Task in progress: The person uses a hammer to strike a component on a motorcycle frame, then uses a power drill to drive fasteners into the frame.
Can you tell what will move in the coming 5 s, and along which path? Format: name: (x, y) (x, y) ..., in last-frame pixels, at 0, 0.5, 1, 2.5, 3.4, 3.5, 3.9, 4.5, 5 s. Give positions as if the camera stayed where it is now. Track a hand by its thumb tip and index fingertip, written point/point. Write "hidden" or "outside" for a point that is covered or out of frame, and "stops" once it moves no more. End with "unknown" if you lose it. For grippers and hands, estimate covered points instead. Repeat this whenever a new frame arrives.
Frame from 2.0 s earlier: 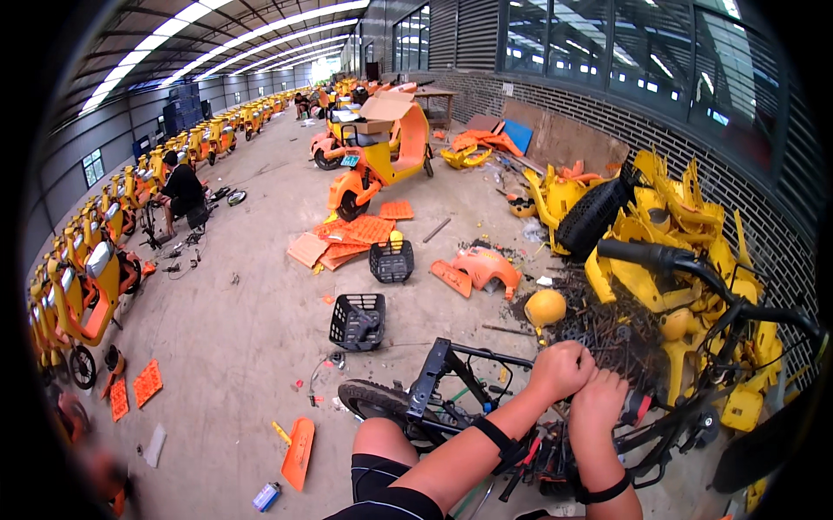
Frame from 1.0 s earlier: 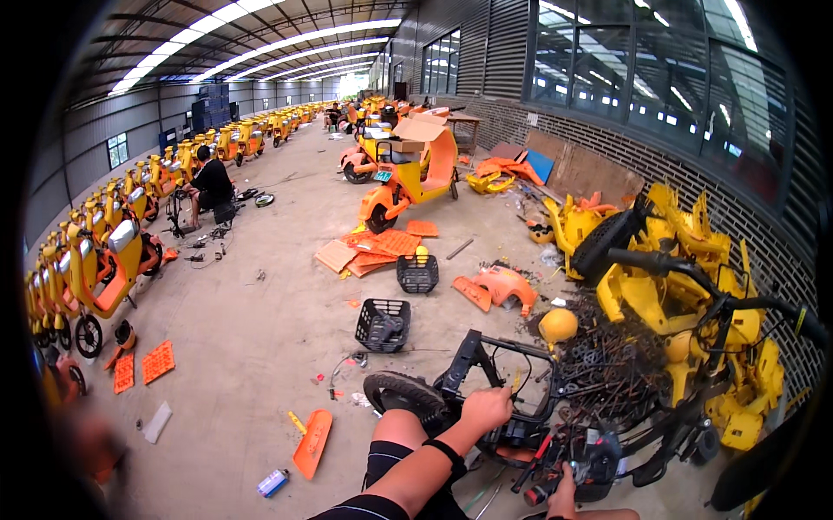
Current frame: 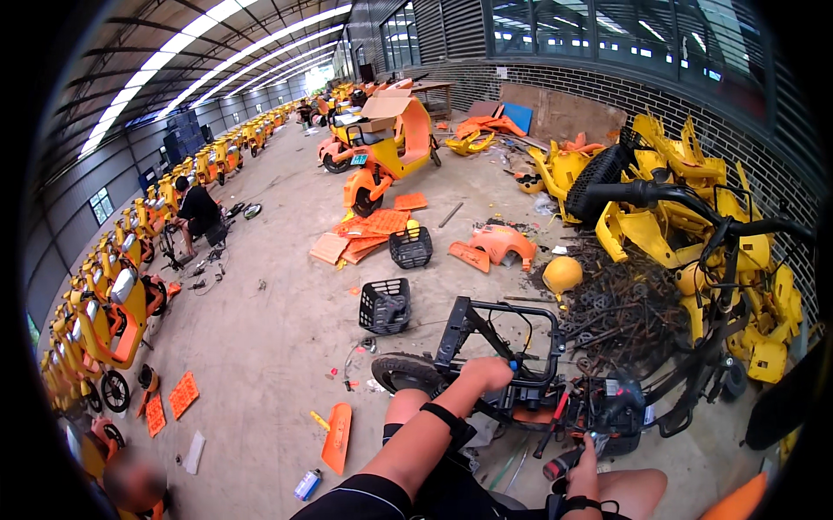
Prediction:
black and red cordless drill: (570, 459) (639, 394) (688, 397) (561, 444) (566, 435) (567, 435) (574, 443) (572, 443) (568, 440)
left hand: (504, 372)/(502, 370) (508, 374)/(501, 373) (506, 376)/(502, 373) (508, 364)/(505, 365) (498, 398)/(503, 370) (498, 397)/(505, 370) (494, 393)/(503, 369) (494, 389)/(502, 368) unknown
right hand: (587, 433)/(581, 440) (648, 380)/(638, 382) (682, 406)/(685, 394) (560, 436)/(559, 437) (568, 422)/(564, 424) (570, 423)/(565, 425) (578, 430)/(575, 431) (572, 432)/(569, 435) (560, 438)/(566, 436)

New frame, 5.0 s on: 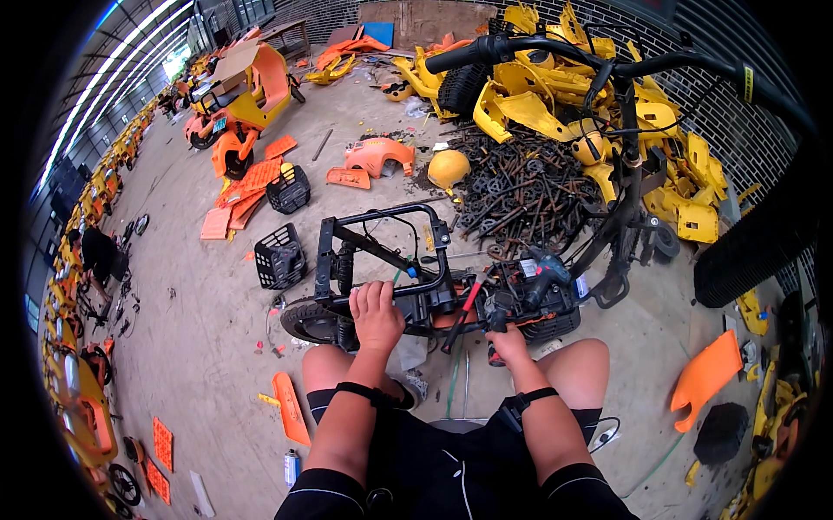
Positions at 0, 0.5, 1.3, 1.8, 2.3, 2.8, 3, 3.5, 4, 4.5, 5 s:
black and red cordless drill: (497, 334) (488, 325) (486, 321) (492, 333) (492, 321) (489, 320) (489, 315) (486, 324) (490, 323) (483, 332) (491, 329)
right hand: (487, 334)/(494, 330) (481, 341)/(492, 335) (479, 335)/(495, 327) (485, 351)/(499, 338) (487, 322)/(497, 323) (488, 331)/(500, 323) (486, 331)/(500, 325) (479, 323)/(495, 322) (486, 327)/(491, 321) (481, 326)/(493, 315) (481, 321)/(483, 317)

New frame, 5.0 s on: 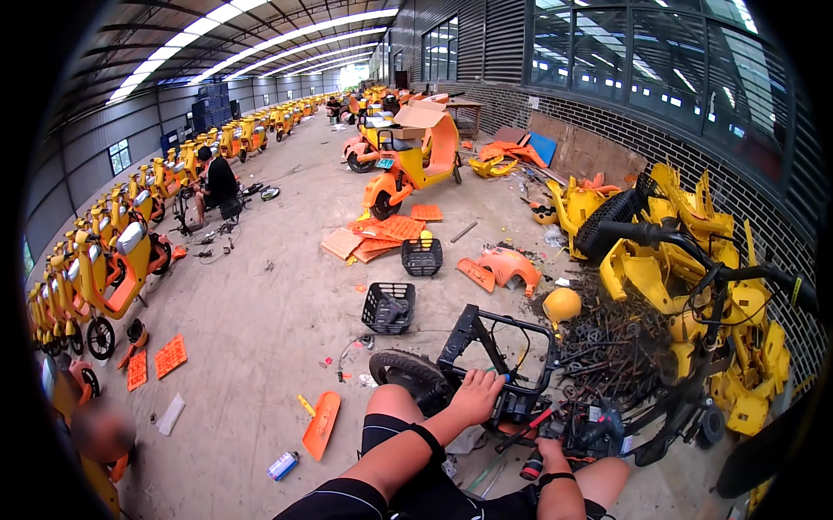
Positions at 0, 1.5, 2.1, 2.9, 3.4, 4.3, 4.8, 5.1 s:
red and black handled hammer: (528, 428) (528, 428) (523, 427) (557, 395) (567, 400) (565, 417) (570, 415) (582, 411)
black and red cordless drill: (543, 447) (587, 436) (584, 435) (584, 435) (584, 435) hidden hidden hidden
right hand: (531, 441)/(535, 439) (570, 440)/(578, 436) (495, 443)/(496, 449) (540, 402)/(543, 402) (556, 405)/(554, 410) (554, 420)/(552, 424) (557, 416)/(558, 418) (573, 409)/(572, 408)

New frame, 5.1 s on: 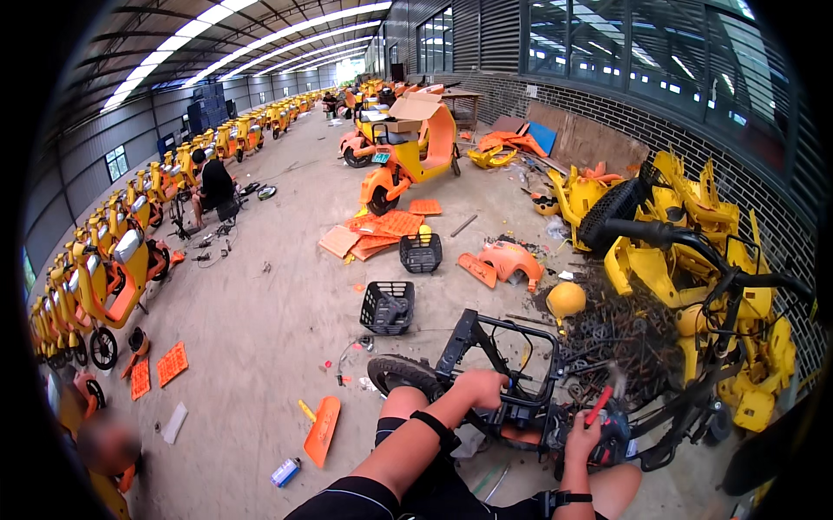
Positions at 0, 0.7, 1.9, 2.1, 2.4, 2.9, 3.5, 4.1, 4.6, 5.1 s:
red and black handled hammer: (590, 419) (570, 431) (559, 422) (567, 426) (552, 444) (551, 447) (529, 458) (527, 455) (530, 457) (537, 451)
right hand: (580, 416)/(580, 415) (556, 419)/(554, 410) (544, 426)/(540, 424) (544, 428)/(544, 425) (536, 440)/(537, 437) (537, 445)/(539, 443) (515, 460)/(512, 461) (517, 467)/(518, 468) (528, 465)/(529, 470) (536, 462)/(538, 465)

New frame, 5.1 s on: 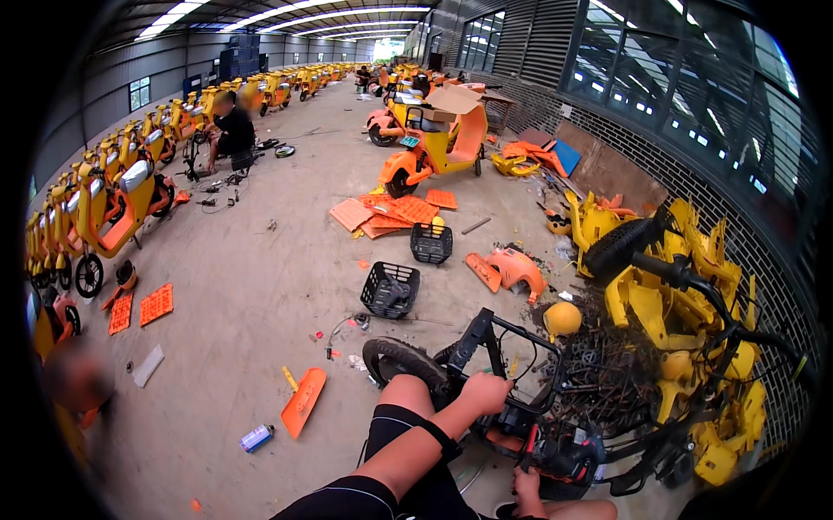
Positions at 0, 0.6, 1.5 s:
red and black handled hammer: (527, 458) (522, 452) (583, 451)
right hand: (515, 469)/(516, 472) (508, 462)/(509, 464) (569, 435)/(568, 435)

